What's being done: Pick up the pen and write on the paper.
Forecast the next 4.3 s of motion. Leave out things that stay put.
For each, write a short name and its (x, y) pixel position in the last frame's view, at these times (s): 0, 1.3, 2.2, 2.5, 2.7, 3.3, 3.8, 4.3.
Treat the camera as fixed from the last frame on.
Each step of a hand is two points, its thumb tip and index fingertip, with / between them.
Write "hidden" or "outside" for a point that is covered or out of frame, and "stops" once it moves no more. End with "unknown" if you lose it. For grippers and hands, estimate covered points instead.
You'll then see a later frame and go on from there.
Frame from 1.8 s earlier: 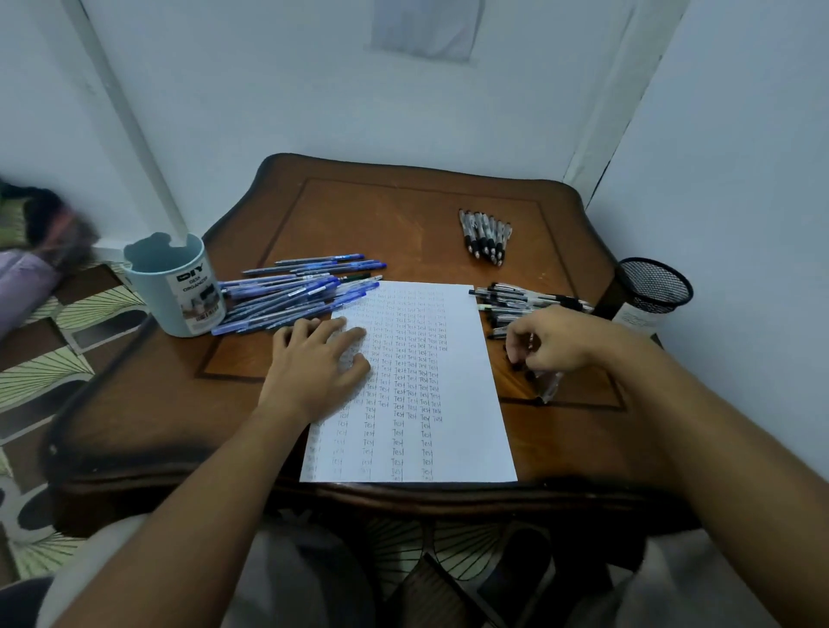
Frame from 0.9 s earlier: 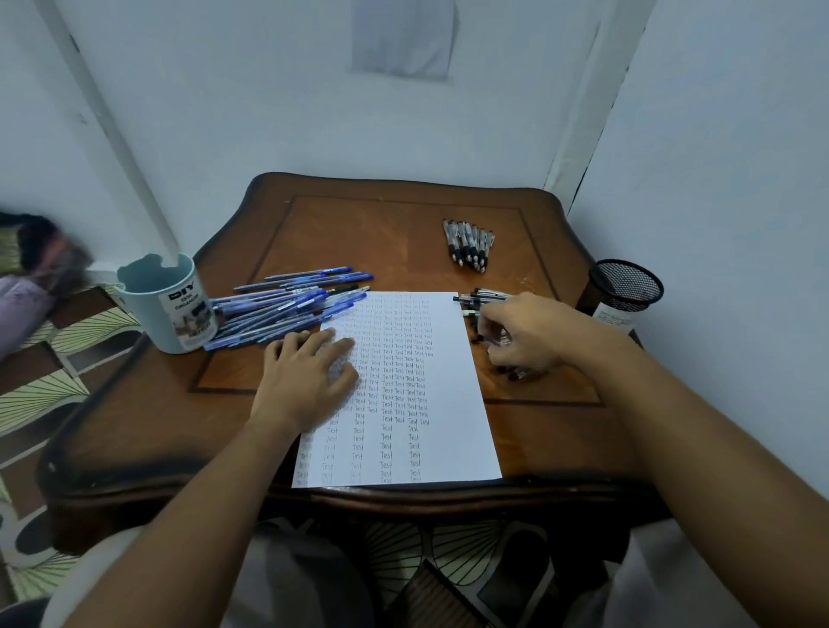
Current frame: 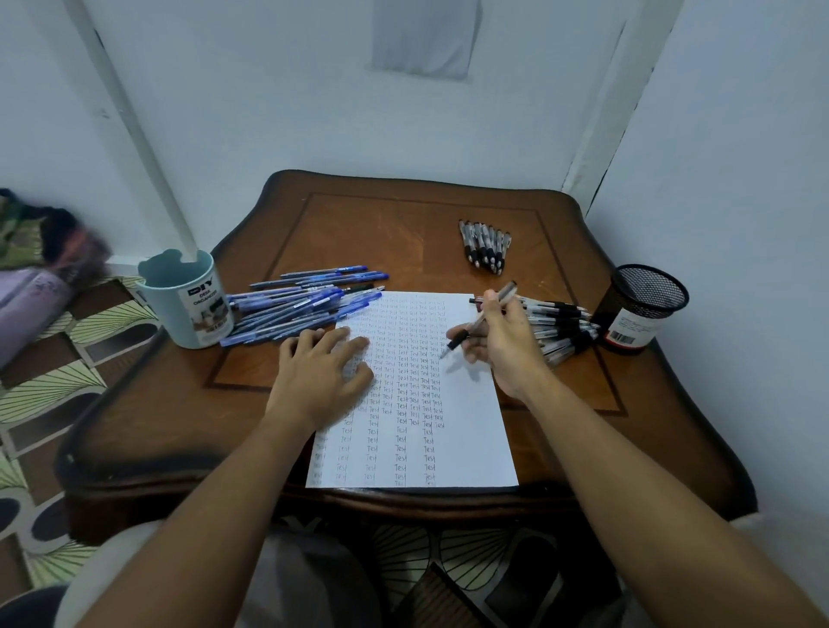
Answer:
clear pen with black grip: (479, 320) (484, 331) (489, 328) (492, 328) (491, 328) (482, 336) (492, 308) (502, 231)
right hand: (483, 295)/(479, 305) (454, 351)/(469, 339) (455, 353)/(468, 339) (460, 350)/(473, 337) (458, 352)/(471, 339) (491, 307)/(464, 341) (459, 327)/(469, 314) (492, 252)/(496, 254)

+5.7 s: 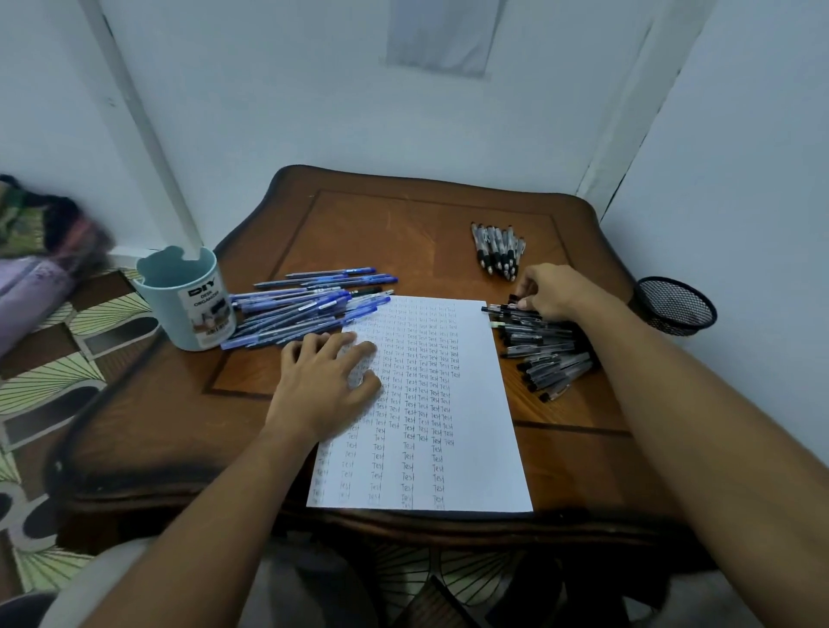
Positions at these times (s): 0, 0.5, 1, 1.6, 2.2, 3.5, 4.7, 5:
clear pen with black grip: (523, 299) (518, 263) (495, 315) (508, 341) (506, 346) (505, 346) (514, 347) (512, 340)
right hand: (517, 304)/(517, 298) (519, 256)/(502, 242) (498, 290)/(493, 296) (466, 366)/(480, 351) (465, 367)/(477, 356) (468, 369)/(480, 358) (483, 346)/(487, 350) (474, 353)/(481, 338)

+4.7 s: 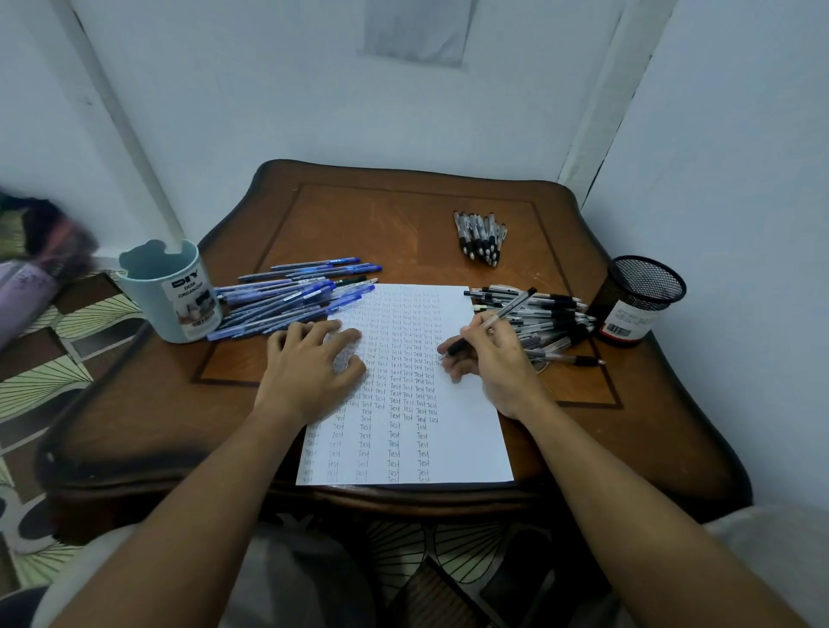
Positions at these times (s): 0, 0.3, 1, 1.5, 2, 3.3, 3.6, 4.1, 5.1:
clear pen with black grip: (490, 324) (488, 318) (515, 236) (506, 250) (513, 249) stops
clear pen with black grip: hidden hidden hidden hidden hidden (490, 256) (474, 302) (480, 328) (481, 330)
right hand: (464, 328)/(468, 331) (456, 334)/(462, 320) (501, 249)/(510, 254) (500, 261)/(506, 261) (506, 279)/(504, 279) (496, 248)/(479, 231) (477, 270)/(469, 280) (450, 350)/(464, 337) (448, 353)/(461, 341)

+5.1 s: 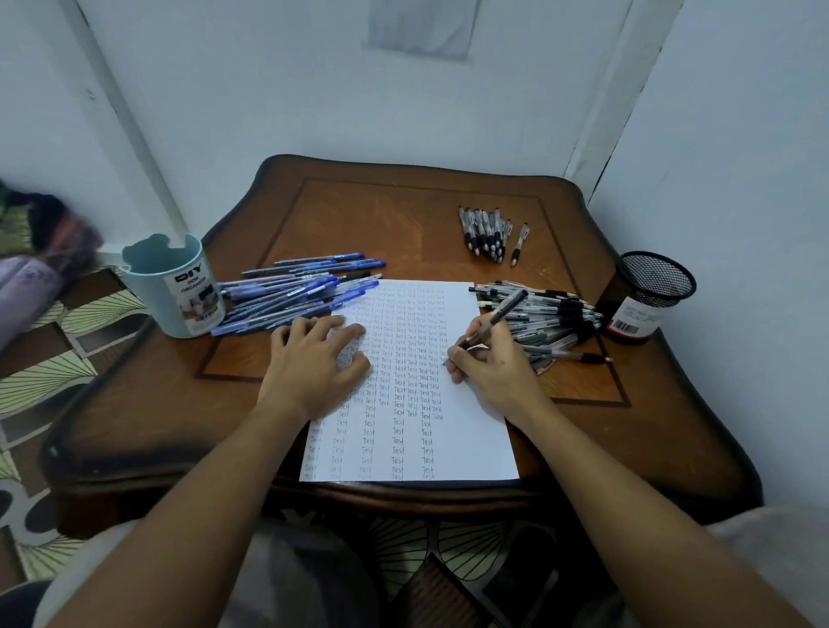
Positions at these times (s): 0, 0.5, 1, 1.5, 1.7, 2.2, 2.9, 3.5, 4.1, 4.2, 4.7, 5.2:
clear pen with black grip: (487, 326) (491, 325) (491, 326) (495, 325) (490, 328) (500, 315) (521, 238) (507, 241) hidden hidden hidden hidden
clear pen with black grip: hidden hidden hidden hidden hidden hidden hidden hidden hidden hidden (508, 237) (504, 310)
right hand: (453, 350)/(467, 337) (458, 348)/(470, 337) (459, 347)/(472, 336) (473, 325)/(474, 334) (497, 305)/(469, 335) (466, 333)/(475, 316) (512, 244)/(517, 250) (497, 253)/(501, 257) (510, 298)/(499, 291) (510, 296)/(499, 290) (504, 235)/(491, 210) (495, 264)/(488, 253)

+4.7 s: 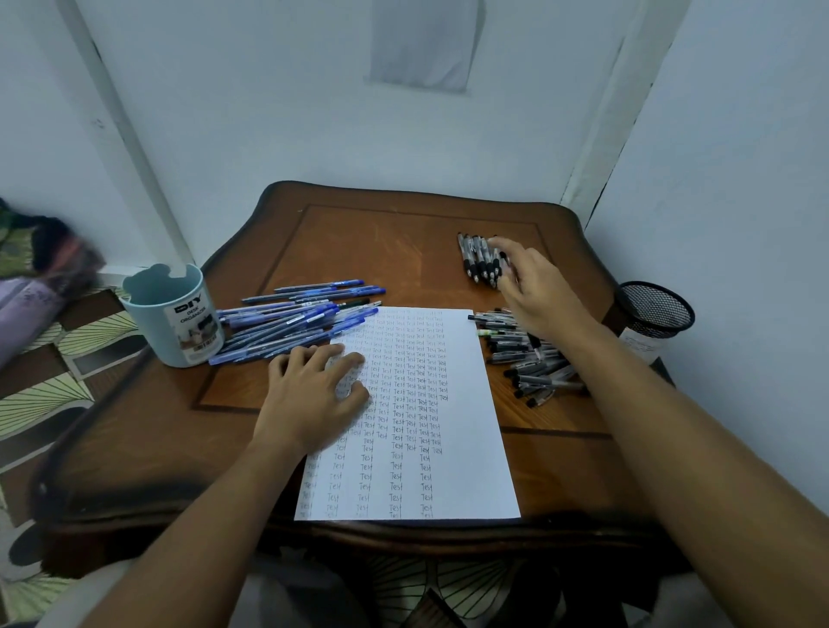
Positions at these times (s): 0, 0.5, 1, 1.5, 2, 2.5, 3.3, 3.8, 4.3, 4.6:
clear pen with black grip: (506, 268) (504, 340) (486, 346) (486, 363) (485, 366) (487, 362) (489, 362) (495, 361) (488, 366) (496, 360)
right hand: (503, 266)/(490, 241) (494, 295)/(487, 283) (465, 350)/(487, 336) (454, 393)/(468, 377) (450, 392)/(463, 378) (451, 390)/(463, 377) (455, 389)/(467, 376) (462, 375)/(473, 372) (498, 338)/(469, 373) (473, 357)/(471, 369)

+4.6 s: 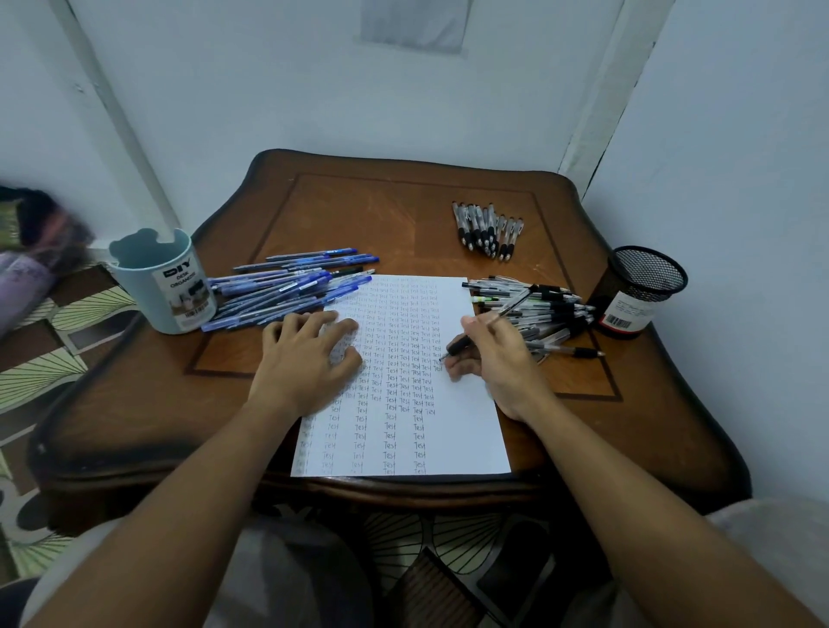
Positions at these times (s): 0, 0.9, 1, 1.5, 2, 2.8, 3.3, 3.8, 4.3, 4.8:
clear pen with black grip: (488, 324) (513, 239) (513, 239) hidden hidden hidden hidden hidden hidden hidden
clear pen with black grip: hidden hidden hidden hidden hidden (488, 238) (491, 285) (479, 329) stops
right hand: (465, 322)/(464, 334) (501, 237)/(511, 247) (500, 236)/(512, 244) (510, 277)/(501, 277) (514, 278)/(509, 280) (492, 234)/(475, 222) (494, 253)/(469, 274) (447, 353)/(462, 339) (445, 360)/(458, 345) (447, 360)/(461, 346)

